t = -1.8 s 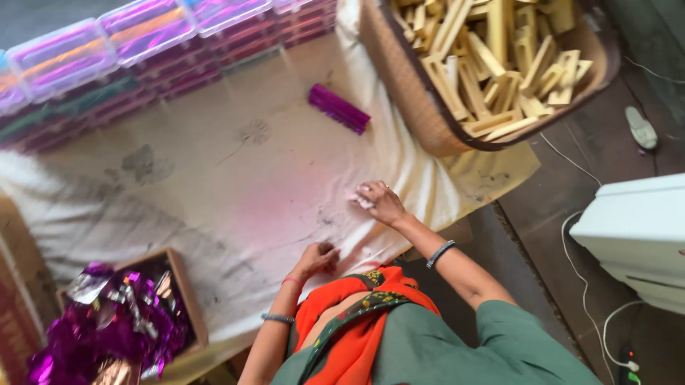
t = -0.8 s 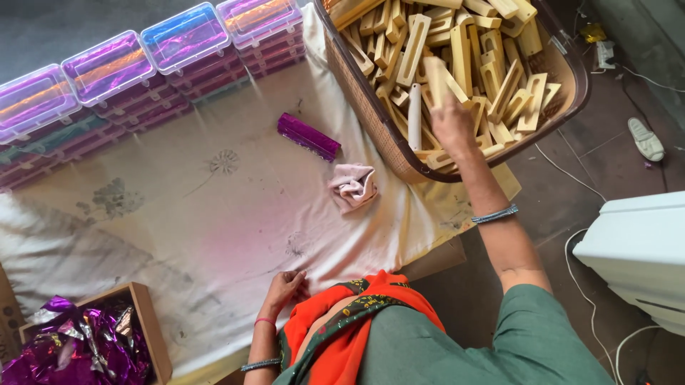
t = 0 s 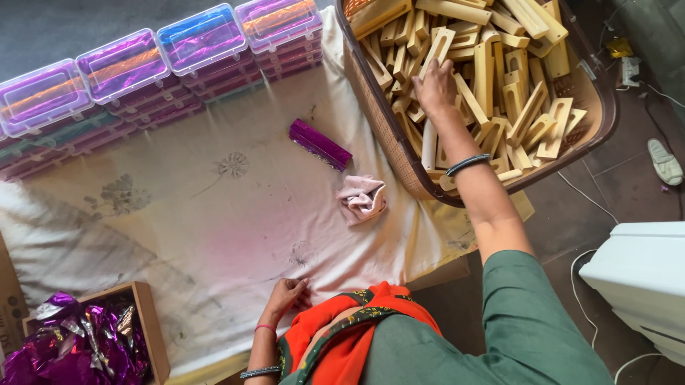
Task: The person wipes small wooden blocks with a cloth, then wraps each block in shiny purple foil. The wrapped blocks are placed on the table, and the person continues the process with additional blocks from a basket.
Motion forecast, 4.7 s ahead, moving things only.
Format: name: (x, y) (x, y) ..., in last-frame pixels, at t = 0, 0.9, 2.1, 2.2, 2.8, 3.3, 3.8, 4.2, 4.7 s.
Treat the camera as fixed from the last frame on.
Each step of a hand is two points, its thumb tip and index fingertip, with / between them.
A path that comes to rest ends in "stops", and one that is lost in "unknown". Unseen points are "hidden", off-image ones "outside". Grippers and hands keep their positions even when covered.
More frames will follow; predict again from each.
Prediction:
pale pink wiping cloth: (362, 199) (362, 199) (362, 199) (368, 203) (254, 242) (262, 233) (277, 255) (240, 257) (247, 208)
slotted wooden block: hidden (443, 106) (265, 256) (268, 258) (272, 262) (275, 260) (263, 250) (269, 242) (259, 249)
left hand: (306, 278)/(307, 295) (305, 280)/(306, 296) (251, 258)/(268, 250) (253, 257)/(271, 250) (260, 256)/(271, 254) (262, 253)/(274, 256) (263, 256)/(269, 256) (260, 253)/(270, 256) (247, 248)/(267, 249)
right hand: (416, 78)/(433, 60) (441, 132)/(456, 117) (339, 194)/(346, 171) (357, 209)/(360, 188) (268, 244)/(264, 229) (268, 234)/(274, 218) (285, 253)/(288, 245) (247, 267)/(240, 254) (244, 212)/(249, 206)

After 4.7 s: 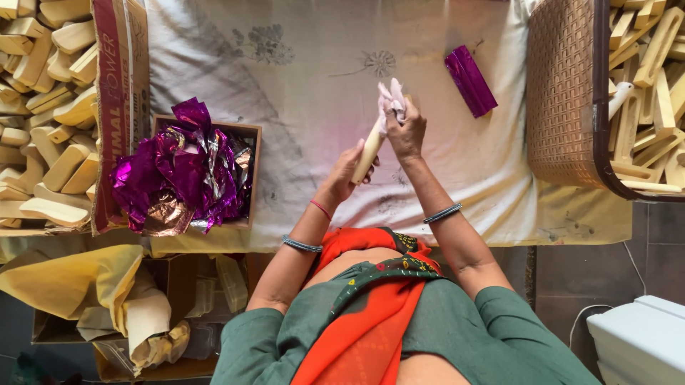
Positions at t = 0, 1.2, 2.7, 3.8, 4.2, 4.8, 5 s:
pale pink wiping cloth: (391, 104) (356, 157) (410, 139) (363, 153) (367, 155) (366, 118) (358, 154)
slotted wooden block: (370, 150) (350, 127) (348, 125) stops
slotted wooden block: (410, 132) (410, 132) (407, 123) (350, 127) (362, 126) stops
left hand: (362, 143)/(376, 154) (341, 134)/(354, 136) (359, 147)/(339, 122) (354, 129)/(360, 127) (355, 132)/(363, 118) (346, 128)/(372, 126) (327, 126)/(368, 133)
right hand: (384, 106)/(388, 103) (349, 174)/(362, 153) (404, 152)/(416, 134) (360, 156)/(365, 152) (371, 159)/(374, 144) (360, 134)/(367, 111) (351, 168)/(351, 148)

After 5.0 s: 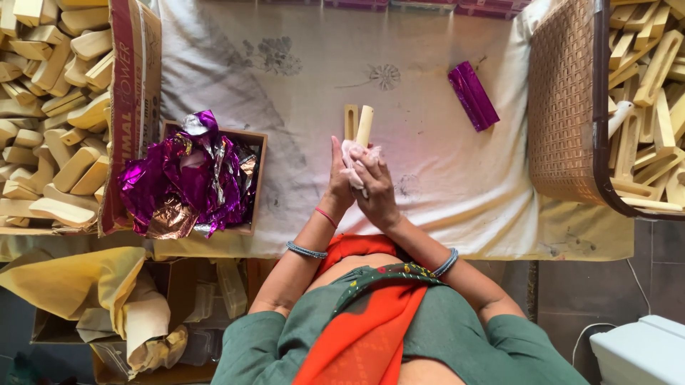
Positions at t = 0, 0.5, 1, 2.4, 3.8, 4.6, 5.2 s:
pale pink wiping cloth: (360, 164) (401, 113) (366, 174) (375, 181) (363, 147) (361, 187) (340, 172)
slotted wooden block: (363, 137) (374, 146) (355, 131) (348, 138) (349, 136) (332, 168) (329, 166)
left hand: (330, 136)/(370, 143) (366, 141)/(379, 150) (354, 137)/(358, 133) (337, 132)/(351, 137) (348, 136)/(354, 130) (331, 141)/(350, 141) (328, 146)/(354, 136)
right hand: (353, 178)/(353, 158) (390, 105)/(403, 87) (361, 179)/(365, 168) (378, 183)/(370, 174) (356, 148)/(361, 127) (357, 189)/(359, 186) (333, 184)/(334, 162)

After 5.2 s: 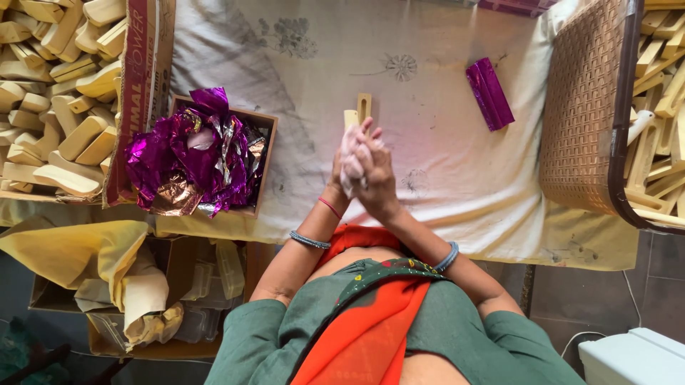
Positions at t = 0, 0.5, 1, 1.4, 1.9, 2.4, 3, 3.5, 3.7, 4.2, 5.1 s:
pale pink wiping cloth: (356, 156) (375, 143) (435, 146) (387, 141) (425, 98) (437, 104) (402, 131) (381, 150) (394, 162) (404, 98) (486, 172)
slotted wooden block: (364, 120) (364, 120) (360, 119) (388, 120) (393, 141) (393, 136) (386, 140) (377, 115) (365, 116) (386, 146) (375, 139)
slotted wooden block: (352, 148) (375, 147) (420, 142) (433, 139) stops
left hand: (344, 129)/(371, 121) (358, 145)/(380, 153) (370, 148)/(351, 116) (363, 133)/(384, 139) (376, 138)/(392, 154) (397, 143)/(401, 133) (376, 133)/(389, 135) (370, 121)/(379, 110) (353, 113)/(364, 104) (368, 129)/(393, 129) (372, 136)/(379, 138)
right hand: (348, 168)/(352, 145) (371, 143)/(385, 118) (430, 136)/(436, 135) (382, 150)/(384, 136) (416, 91)/(415, 84) (429, 97)/(426, 99) (389, 133)/(403, 109) (370, 156)/(377, 138) (386, 162)/(389, 148) (396, 104)/(410, 80) (434, 155)/(450, 140)

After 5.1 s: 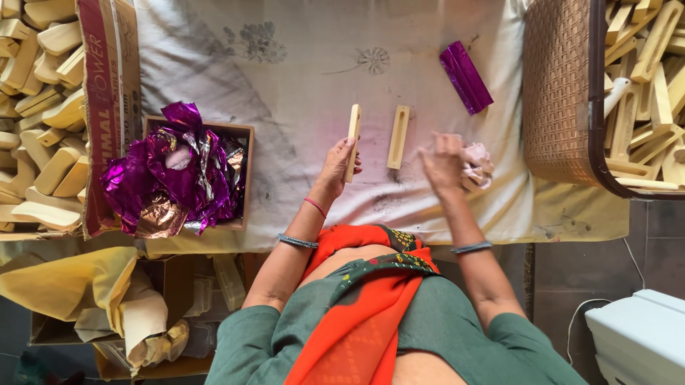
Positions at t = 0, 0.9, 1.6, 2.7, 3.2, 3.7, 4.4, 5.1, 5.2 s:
slotted wooden block: (352, 142) (357, 148) (373, 147) (381, 145) (379, 140) (388, 130) (394, 134) (391, 152) (391, 151)
slotted wooden block: (398, 137) (368, 151) (371, 151) (384, 145) (383, 141) (392, 131) (395, 141) (393, 158) (392, 156)
left hand: (352, 139)/(359, 140) (354, 143)/(367, 142) (370, 156)/(368, 134) (386, 152)/(387, 131) (384, 149)/(385, 129) (362, 145)/(355, 123) (366, 174)/(353, 146) (372, 168)/(368, 155) (371, 168)/(367, 154)
right hand: (417, 151)/(431, 134) (367, 146)/(366, 133) (372, 143)/(375, 131) (379, 155)/(379, 138) (375, 152)/(378, 133) (378, 140)/(385, 130) (394, 135)/(397, 133) (408, 151)/(402, 158) (415, 154)/(421, 155)

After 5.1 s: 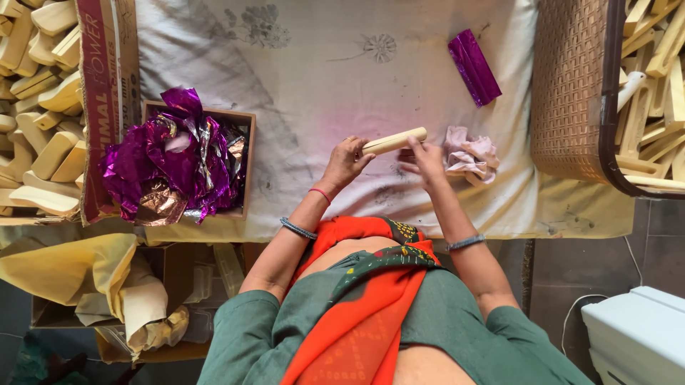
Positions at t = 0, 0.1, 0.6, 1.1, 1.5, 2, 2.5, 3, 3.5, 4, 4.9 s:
pale pink wiping cloth: (471, 155) (471, 155) (471, 155) (471, 155) (471, 155) (471, 155) (471, 155) (471, 155) (452, 149) (397, 132) (393, 140)
slotted wooden block: (393, 139) (392, 138) (391, 135) (419, 99) (414, 103) (414, 103) (419, 101) (429, 94) (424, 99) stops
slotted wooden block: (395, 144) (394, 143) (390, 140) (416, 102) (412, 106) (412, 106) (417, 103) (427, 97) (422, 102) stops
left hand: (373, 155)/(368, 141) (372, 155)/(368, 141) (375, 148)/(376, 128) (341, 166)/(341, 157) (338, 164)/(340, 156) (338, 163)/(340, 156) (337, 163)/(340, 157) (337, 164)/(340, 158) (347, 182)/(346, 179) (349, 213)/(347, 215) (128, 190)/(130, 183)
right hand: (410, 138)/(403, 145) (417, 141)/(423, 142) (394, 154)/(394, 132) (414, 111)/(425, 91) (413, 118)/(421, 97) (413, 118)/(424, 97) (417, 114)/(428, 92) (426, 107)/(443, 86) (445, 163)/(466, 148) (395, 149)/(405, 129) (388, 147)/(395, 135)

